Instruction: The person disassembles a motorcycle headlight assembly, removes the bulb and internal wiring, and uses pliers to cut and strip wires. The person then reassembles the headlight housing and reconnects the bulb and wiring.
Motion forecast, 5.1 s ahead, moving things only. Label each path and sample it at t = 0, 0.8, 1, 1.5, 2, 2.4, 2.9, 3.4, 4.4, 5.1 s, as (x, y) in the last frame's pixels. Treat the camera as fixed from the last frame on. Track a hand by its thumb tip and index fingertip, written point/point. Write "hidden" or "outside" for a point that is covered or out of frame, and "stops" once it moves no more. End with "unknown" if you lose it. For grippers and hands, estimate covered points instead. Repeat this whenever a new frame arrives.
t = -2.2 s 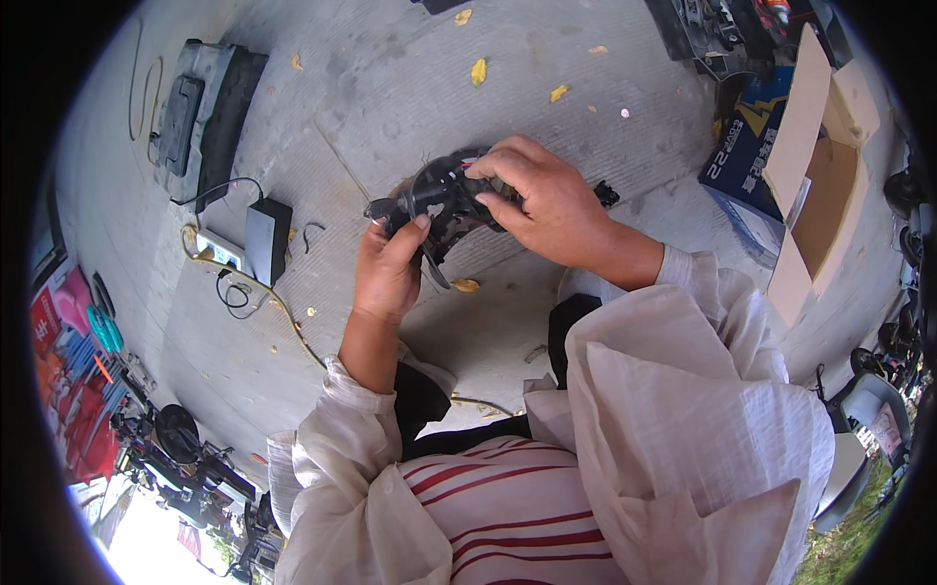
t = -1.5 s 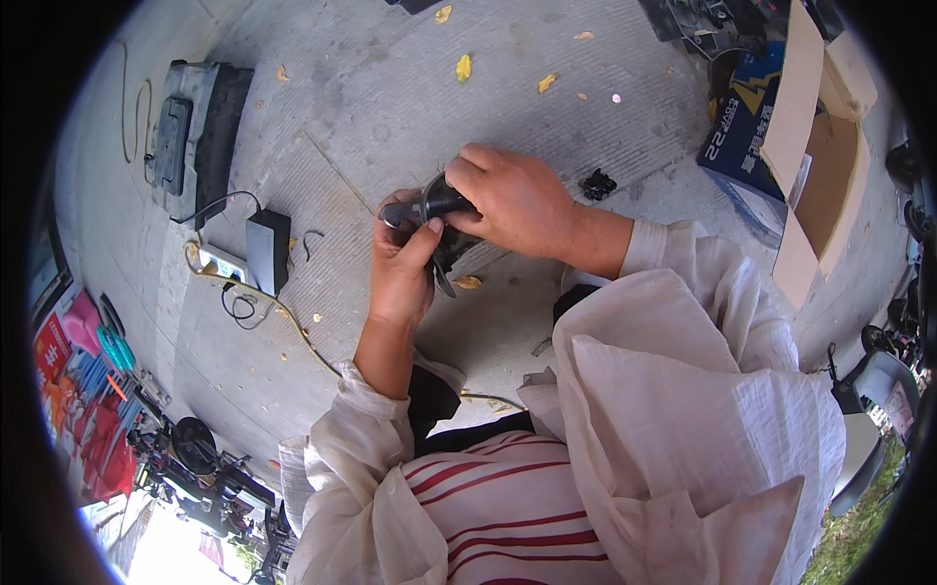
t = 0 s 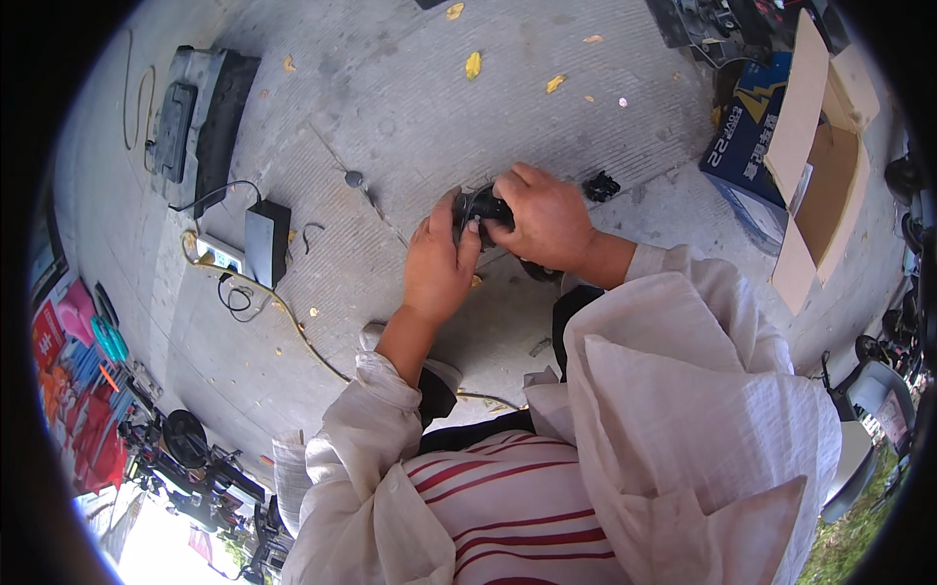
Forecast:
round black headlight assembly with wiring: (505, 237) (491, 235) (496, 238) (499, 244) (497, 237) (499, 248) (507, 250) (499, 249) (504, 247) (482, 193)
black ignition switch cylinder with metal tip: (485, 206) (464, 203) (466, 203) (470, 209) (467, 200) (471, 197) (479, 195) (475, 198) (486, 218) (464, 229)
left hand: (475, 226)/(451, 191) (440, 211)/(441, 198) (442, 210)/(443, 197) (444, 212)/(445, 209) (442, 207)/(445, 204) (448, 211)/(445, 203) (457, 205)/(456, 196) (451, 212)/(449, 204) (466, 224)/(453, 198) (474, 247)/(452, 206)
right hand: (494, 221)/(510, 199) (508, 215)/(499, 190) (505, 210)/(497, 193) (498, 217)/(504, 209) (497, 211)/(495, 192) (487, 223)/(495, 190) (494, 216)/(503, 194) (482, 218)/(498, 194) (501, 222)/(490, 204) (525, 189)/(515, 177)

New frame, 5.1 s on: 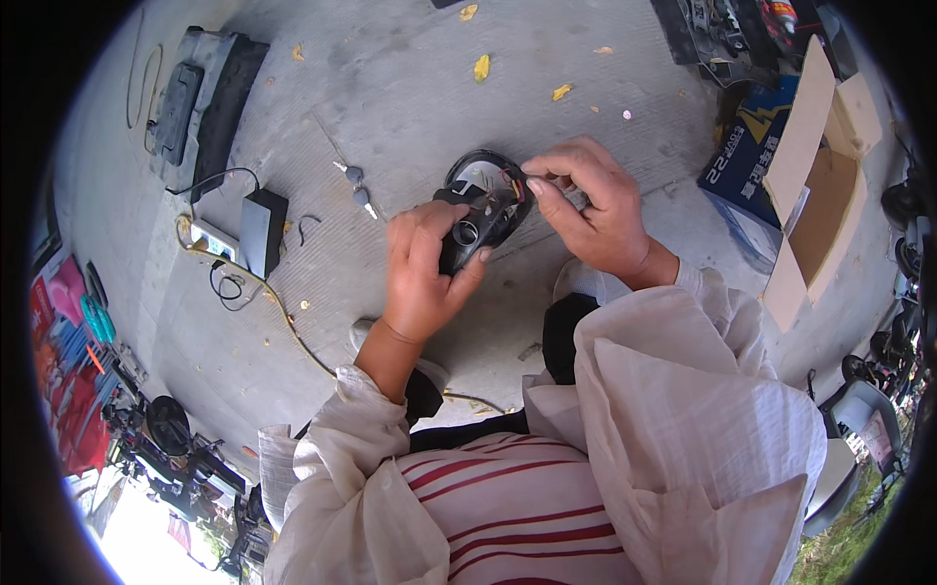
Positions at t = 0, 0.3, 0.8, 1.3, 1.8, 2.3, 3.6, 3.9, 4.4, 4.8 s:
round black headlight assembly with wiring: (488, 195) (484, 182) (487, 185) (482, 250) (494, 263) (507, 250) (502, 254) (495, 249) (474, 242) (487, 269)
black ignition switch cylinder with metal tip: (467, 230) (476, 230) (492, 231) (490, 230) (488, 229) (470, 251) hidden hidden (465, 221) (456, 226)
left hand: (475, 248)/(457, 205) (481, 259)/(483, 223) (485, 250)/(481, 208) (470, 216)/(459, 195) (475, 223)/(473, 208) (475, 270)/(470, 235) (487, 287)/(494, 256) (470, 271)/(475, 237) (452, 218)/(446, 196) (456, 217)/(457, 211)
right hand: (531, 194)/(522, 181) (511, 224)/(504, 210) (506, 201)/(505, 198) (481, 220)/(480, 205) (496, 235)/(493, 216) (512, 203)/(506, 201) (507, 232)/(503, 237) (489, 216)/(485, 210) (477, 238)/(477, 204) (477, 231)/(479, 221)

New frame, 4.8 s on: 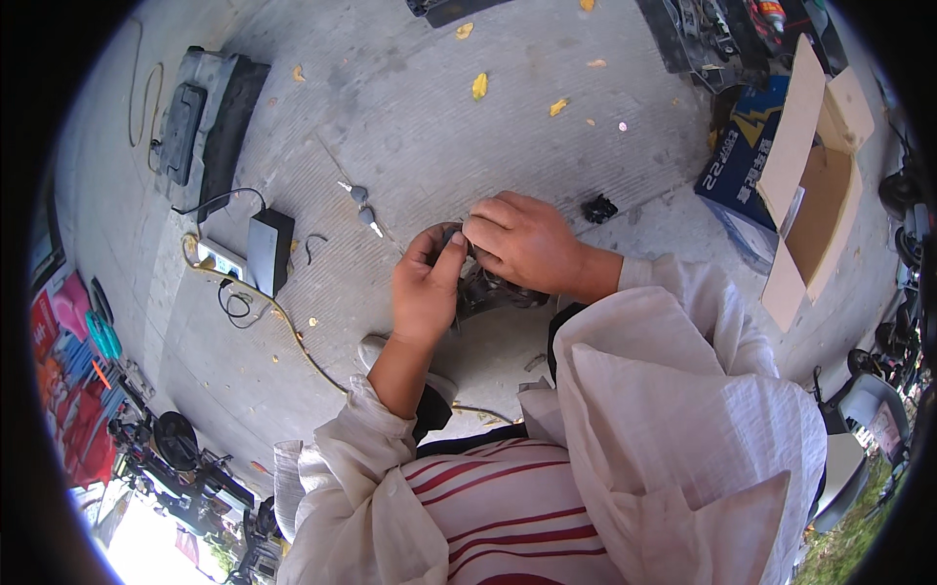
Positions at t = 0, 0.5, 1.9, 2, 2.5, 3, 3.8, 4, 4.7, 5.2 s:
round black headlight assembly with wiring: (490, 285) (480, 233) hidden hidden hidden hidden hidden hidden hidden hidden
left hand: (458, 236)/(459, 229) (465, 262)/(447, 232) unknown
right hand: (479, 248)/(481, 239) (502, 257)/(495, 241) (736, 502)/(733, 490) (758, 491)/(752, 483) (882, 369)/(862, 363) unknown

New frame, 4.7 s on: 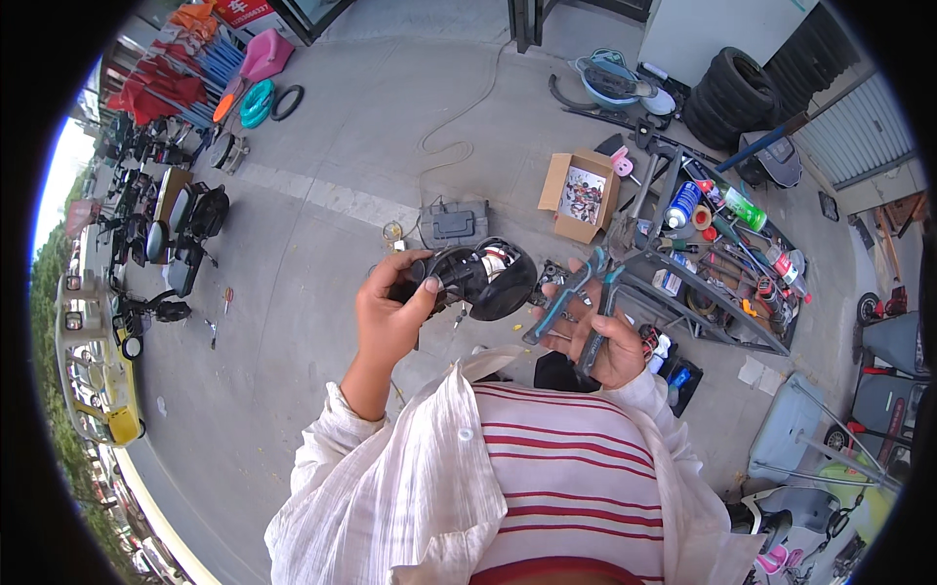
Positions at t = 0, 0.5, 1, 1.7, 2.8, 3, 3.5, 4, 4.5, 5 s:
round black headlight assembly with wiring: (490, 279) (372, 342) (353, 383) (378, 409) (352, 392) (365, 394) (361, 372) (360, 382) (358, 397) (328, 375)
black plastic housing cover: (432, 281) (327, 350) (315, 378) (330, 398) (318, 404) (328, 397) (323, 382) (324, 383) (321, 393) (311, 372)
pliers with teal and black handles: (593, 285) (480, 327) (441, 348) (445, 369) (415, 400) (418, 378) (451, 318) (429, 333) (422, 366) (416, 351)
black ignition switch cylinder with metal tip: hidden hidden hidden (338, 409) (335, 441) (337, 413) (332, 395) (335, 399) (334, 410) hidden
left hand: (432, 282)/(425, 260) (332, 353)/(321, 328) (334, 387)/(317, 366) (349, 421)/(332, 396) (350, 451)/(320, 434) (351, 426)/(320, 405) (343, 407)/(313, 388) (346, 412)/(313, 395) (346, 422)/(317, 402) (348, 394)/(325, 379)
right hand: (598, 316)/(574, 263) (496, 367)/(473, 324) (462, 401)/(434, 368) (498, 398)/(458, 378) (444, 403)/(426, 369) (443, 381)/(434, 351) (457, 361)/(466, 332) (472, 391)/(431, 363) (479, 380)/(436, 366) (470, 390)/(451, 360)

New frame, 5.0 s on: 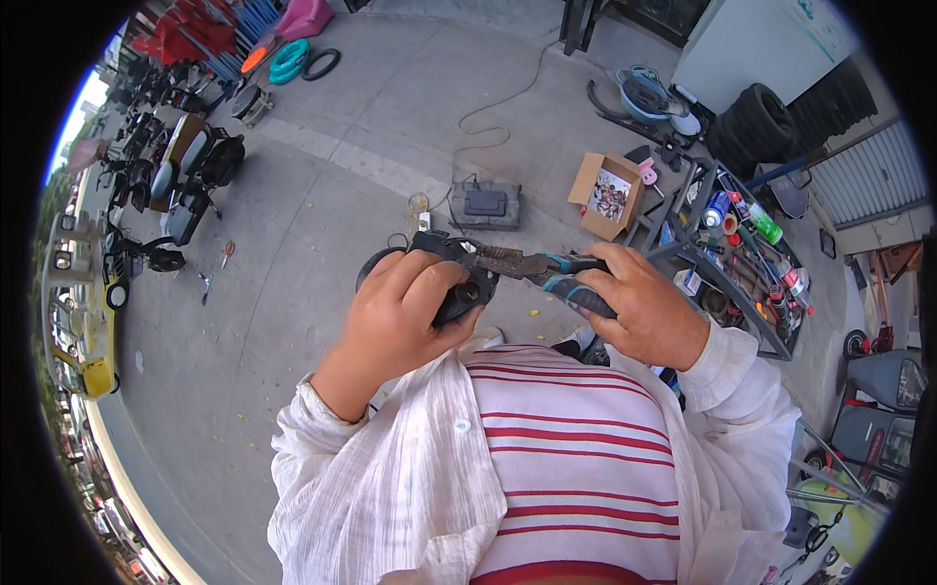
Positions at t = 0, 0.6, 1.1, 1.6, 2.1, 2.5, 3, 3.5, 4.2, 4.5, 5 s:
round black headlight assembly with wiring: (454, 278) (456, 276) (480, 285) (487, 261) (481, 247) (451, 268) (449, 265) (414, 257) (420, 278) (428, 289) (420, 280)
black plastic housing cover: (432, 273) (423, 263) (439, 279) (429, 264) (430, 260) (420, 252) (393, 257) (384, 280) (419, 309) (416, 308) (431, 303)
pliers with teal and black handles: (543, 271) (547, 281) (540, 280) (553, 264) (536, 258) (530, 256) (523, 272) (505, 248) (487, 299) (463, 292) hidden
left hand: (466, 307)/(459, 278) (465, 293)/(461, 265) (456, 292)/(444, 260) (436, 246)/(429, 221) (451, 261)/(434, 230) (452, 277)/(454, 247) (386, 239)/(383, 219) (388, 273)/(374, 254) (424, 316)/(416, 305) (413, 309)/(409, 306) (440, 313)/(425, 308)
right hand: (594, 314)/(581, 280) (568, 334)/(585, 317) (563, 332)/(568, 307) (568, 332)/(551, 308) (585, 308)/(571, 274) (596, 300)/(588, 277) (548, 307)/(552, 294) (511, 276)/(512, 273) (490, 308)/(495, 304) (456, 293)/(460, 289) (432, 299)/(433, 303)

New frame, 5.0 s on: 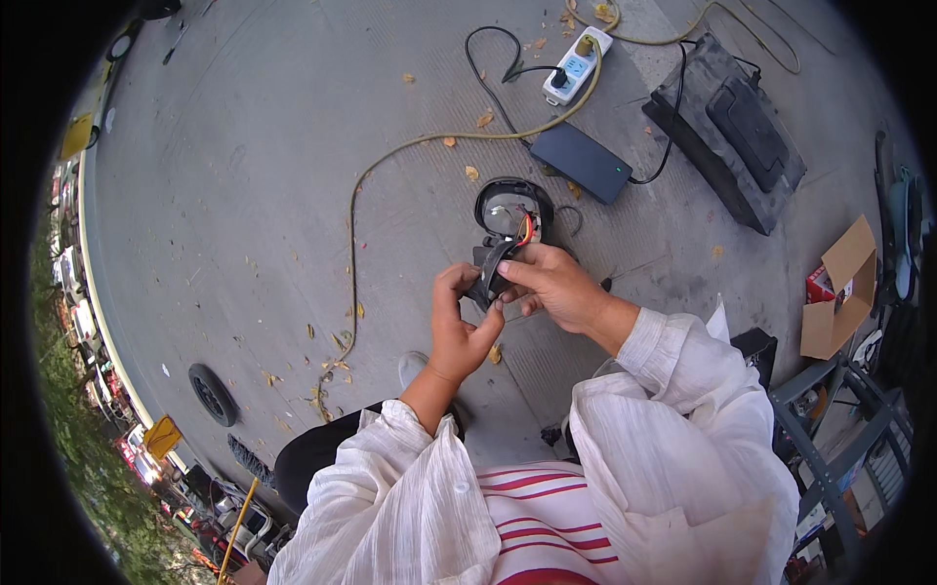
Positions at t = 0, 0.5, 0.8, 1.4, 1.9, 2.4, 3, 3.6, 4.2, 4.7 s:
round black headlight assembly with wiring: (512, 215) (586, 254) (597, 251) (613, 255) (602, 262) (614, 263) stops
black plastic housing cover: (492, 273) (585, 314) (592, 310) (586, 312) (574, 334) (535, 302) (521, 268) stops
black ignition switch cylinder with metal tip: hidden (599, 321) (605, 316) (598, 306) (613, 286) (618, 289) (593, 303) (598, 293) (574, 308) (557, 328)
left hand: (499, 304)/(469, 266) (584, 341)/(604, 282) (597, 336)/(599, 287) (585, 328)/(585, 284) (562, 314)/(555, 277) (495, 313)/(492, 301) (582, 310)/(578, 294) (529, 303)/(528, 289) (563, 289)/(572, 289) (563, 291)/(575, 293)
right hand: (503, 263)/(498, 271) (592, 303)/(574, 297) (601, 293)/(588, 295) (594, 292)/(586, 290) (605, 281)/(603, 268) (631, 280)/(600, 258) (604, 300)/(581, 272) (603, 292)/(592, 267) (574, 334)/(584, 276) (577, 326)/(574, 314)

